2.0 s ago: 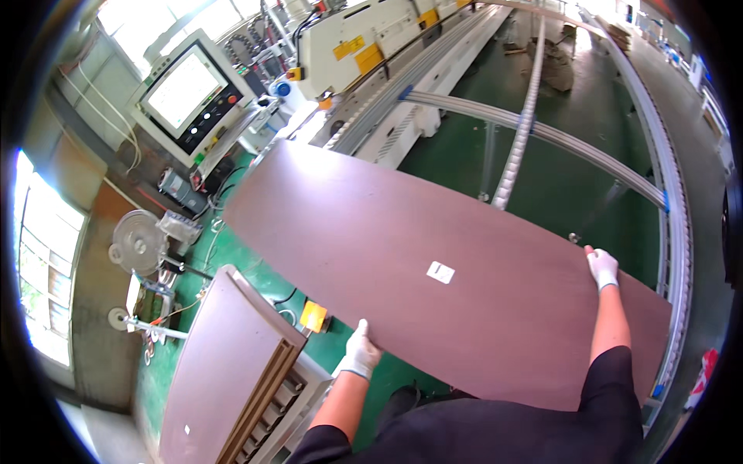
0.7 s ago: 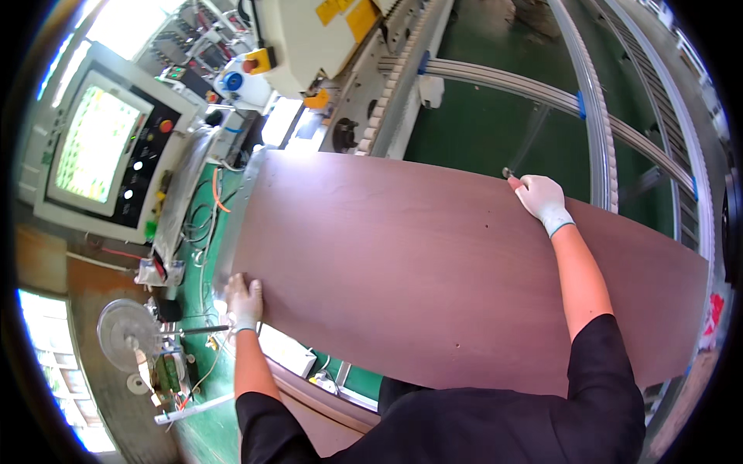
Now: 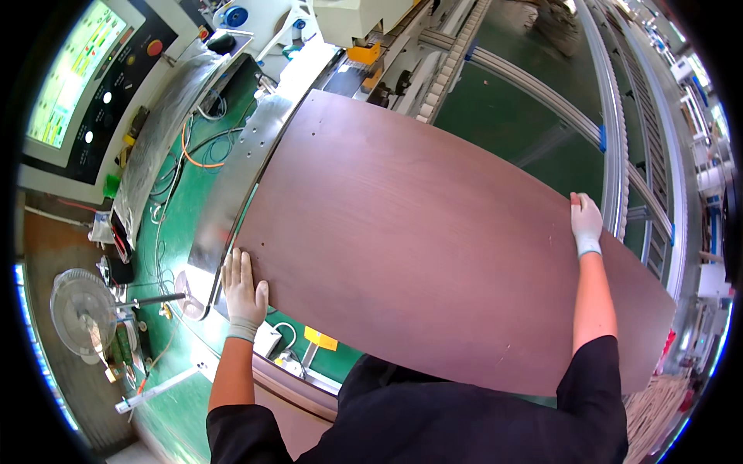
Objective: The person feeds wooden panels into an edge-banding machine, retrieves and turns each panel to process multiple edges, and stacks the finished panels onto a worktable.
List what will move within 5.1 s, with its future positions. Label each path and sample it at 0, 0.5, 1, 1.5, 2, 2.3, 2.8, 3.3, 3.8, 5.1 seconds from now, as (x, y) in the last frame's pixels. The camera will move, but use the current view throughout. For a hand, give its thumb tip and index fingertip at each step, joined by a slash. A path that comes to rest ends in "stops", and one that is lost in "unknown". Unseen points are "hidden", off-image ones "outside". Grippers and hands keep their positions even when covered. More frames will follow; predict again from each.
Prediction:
brown wooden panel with white label: (441, 246) (334, 244) (408, 216) (418, 193) (447, 137) (462, 112) (518, 47) stops
left hand: (261, 283)/(244, 253) (274, 291)/(255, 260) (276, 284)/(262, 254) (278, 259)/(263, 234) (306, 194)/(292, 168) (314, 161)/(292, 138) (318, 152)/(295, 136) (322, 294)/(293, 284) (451, 389)/(453, 389) (486, 391)/(487, 385)
right hand: (572, 197)/(577, 199) (562, 382)/(553, 374) (571, 370)/(554, 356) (574, 362)/(558, 346) (591, 316)/(574, 302) (599, 275)/(585, 262) (492, 165)/(482, 174) (367, 235)/(377, 225) (359, 230)/(365, 224) (322, 274)/(325, 254)

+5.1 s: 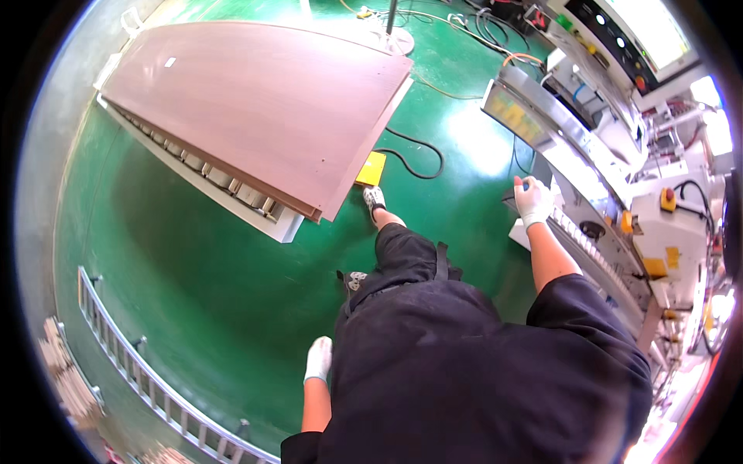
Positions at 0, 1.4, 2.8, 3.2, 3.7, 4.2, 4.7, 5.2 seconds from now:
grooved brown wooden panel with white label: (238, 95) (238, 95) (235, 83) (228, 90) (249, 85) (227, 85) (225, 80) (198, 86)
left hand: (325, 337)/(327, 337) (309, 206)/(290, 187) (342, 219)/(314, 191) (310, 292)/(286, 292) (320, 356)/(314, 356) (256, 333)/(261, 333) (187, 265)/(190, 274) (140, 122)/(154, 126)
right hand: (519, 180)/(528, 185) (523, 191)/(528, 198) (391, 76)/(392, 59) (391, 61)/(395, 46) (404, 64)/(411, 49) (394, 116)/(415, 100) (395, 166)/(416, 180) (359, 295)/(379, 307)

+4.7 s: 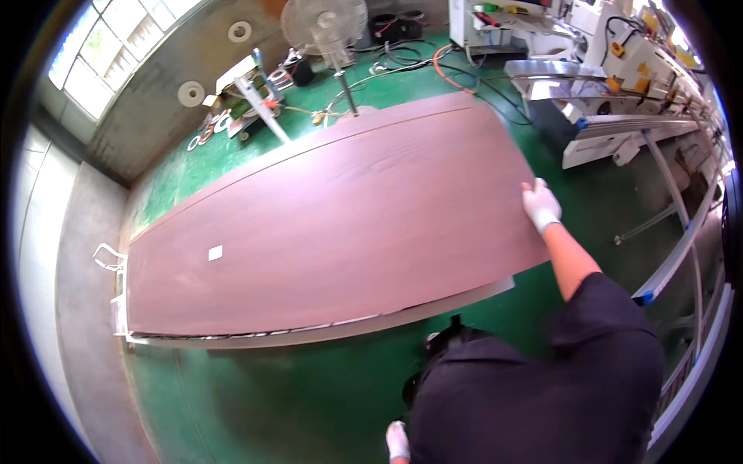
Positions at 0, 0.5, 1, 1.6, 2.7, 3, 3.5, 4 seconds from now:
grooved brown wooden panel with white label: (325, 232) (263, 273) (279, 325) (270, 379) (234, 380) (255, 399) outside outside
left hand: (396, 420)/(403, 424) (236, 337)/(252, 332) (214, 343)/(228, 337) (213, 397)/(230, 395) (229, 424)/(248, 433) (228, 412)/(247, 417) (239, 367)/(260, 365) (306, 364)/(325, 364)
right hand: (529, 184)/(541, 184) (574, 280)/(585, 277) (509, 418)/(521, 414) outside (350, 429)/(366, 435) (374, 457)/(384, 457) outside outside

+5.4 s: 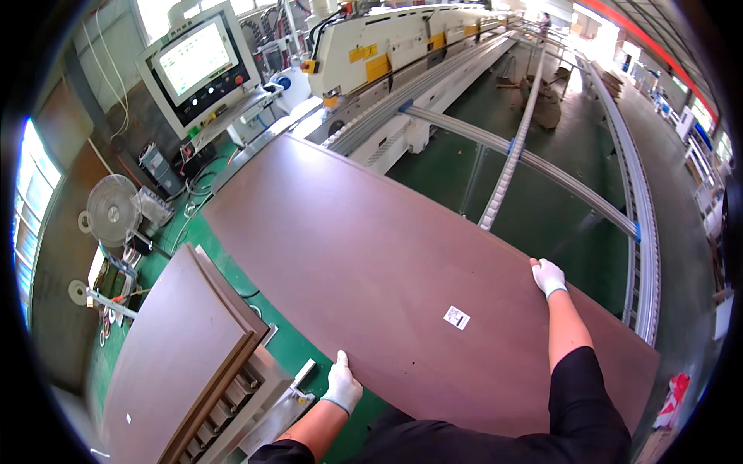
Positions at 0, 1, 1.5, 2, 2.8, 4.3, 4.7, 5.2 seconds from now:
grooved brown wooden panel with white label: (418, 296) (325, 204) (330, 200) (342, 188) (317, 164) (361, 96) stops
left hand: (338, 352)/(349, 349) (257, 227)/(243, 218) (248, 211)/(237, 200) (255, 200)/(246, 188) (241, 193)/(241, 181) (284, 154)/(275, 150) (193, 243)/(197, 245) (388, 422)/(400, 422)
right hand: (533, 258)/(539, 265) (558, 350)/(570, 354) (563, 400)/(549, 402) (564, 397)/(549, 399) (479, 348)/(466, 336) (367, 190)/(365, 196) (364, 256)/(366, 261) (262, 254)/(263, 260)

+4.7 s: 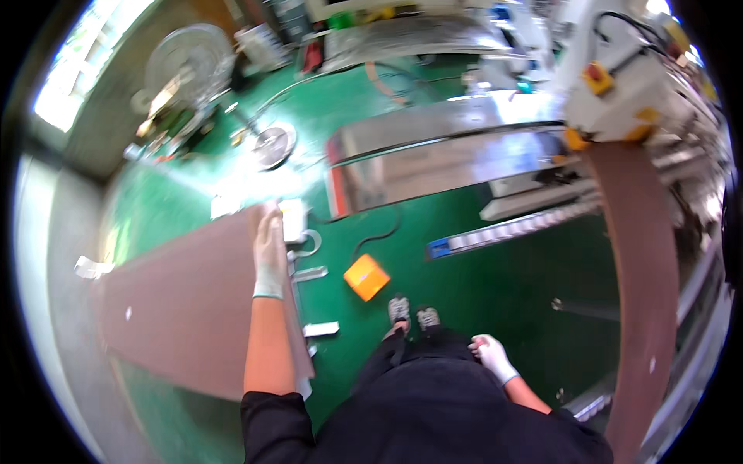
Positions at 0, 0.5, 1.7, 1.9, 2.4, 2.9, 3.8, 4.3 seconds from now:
brown wooden panel with yellow sticker: (180, 311) (180, 311) (166, 318) (167, 324) (155, 365) (171, 385) (180, 405) (182, 407)
left hand: (283, 227)/(288, 219) (370, 444)/(377, 446) (296, 459)/(302, 458) (238, 453)/(242, 455) (168, 380)/(177, 374) (163, 381)/(171, 379) (162, 399)/(172, 397) (170, 414)/(182, 415)
right hand: (476, 340)/(472, 340) (377, 288)/(373, 287) (326, 274)/(345, 263) (330, 303)/(348, 293) (347, 428)/(365, 430) outside outside outside

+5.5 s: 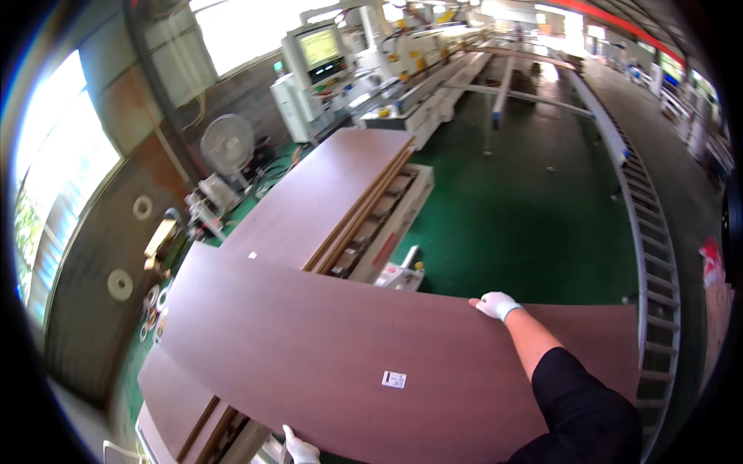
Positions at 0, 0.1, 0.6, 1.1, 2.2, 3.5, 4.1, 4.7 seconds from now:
brown wooden panel with yellow sticker: (377, 365) (388, 358) (498, 275) (512, 210) (503, 135) (497, 132) (471, 134) (459, 142)
left hand: (281, 425)/(295, 417) (288, 414)/(304, 407) (348, 316)/(362, 316) (390, 252)/(399, 254) (443, 166)/(450, 169) (458, 148)/(457, 155) (418, 139)/(421, 143) (402, 138)/(405, 145)
right hand: (469, 301)/(483, 307) (485, 300)/(496, 308) (565, 224)/(573, 238) (571, 170)/(578, 184) (553, 112)/(562, 122) (550, 127)/(553, 124) (611, 190)/(613, 206) (608, 193)/(607, 208)

